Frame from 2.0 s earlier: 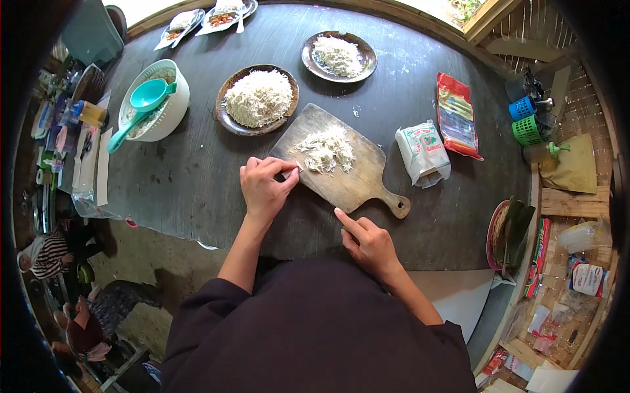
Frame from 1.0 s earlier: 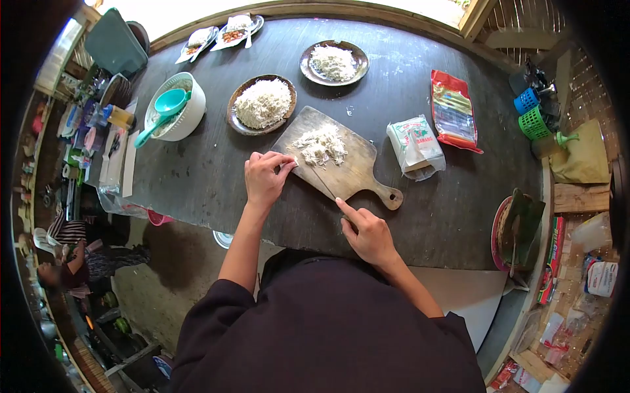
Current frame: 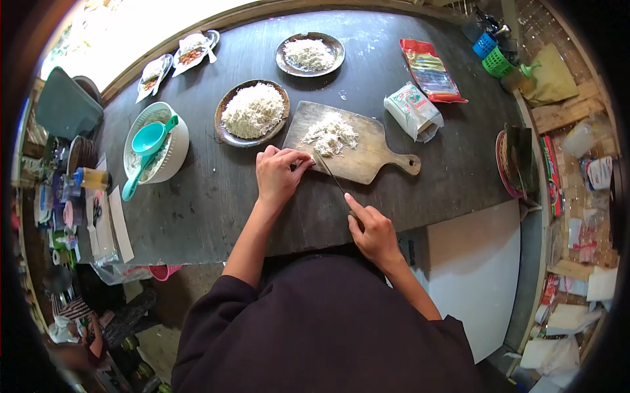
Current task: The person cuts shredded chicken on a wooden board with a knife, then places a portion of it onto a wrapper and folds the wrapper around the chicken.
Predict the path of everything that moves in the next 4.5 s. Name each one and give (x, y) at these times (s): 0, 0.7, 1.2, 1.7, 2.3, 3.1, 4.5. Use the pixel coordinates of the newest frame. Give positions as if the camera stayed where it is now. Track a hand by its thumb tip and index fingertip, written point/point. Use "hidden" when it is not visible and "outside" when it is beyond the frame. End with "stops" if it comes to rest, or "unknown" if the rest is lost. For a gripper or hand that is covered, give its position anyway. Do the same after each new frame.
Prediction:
kitchen knife: (340, 187) (324, 189) (330, 184) (323, 186) (324, 186) (324, 182) (322, 181)
right hand: (350, 218)/(345, 194) (329, 222)/(328, 198) (333, 218)/(333, 194) (329, 219)/(326, 193) (331, 220)/(329, 194) (332, 216)/(330, 190) (329, 215)/(326, 189)

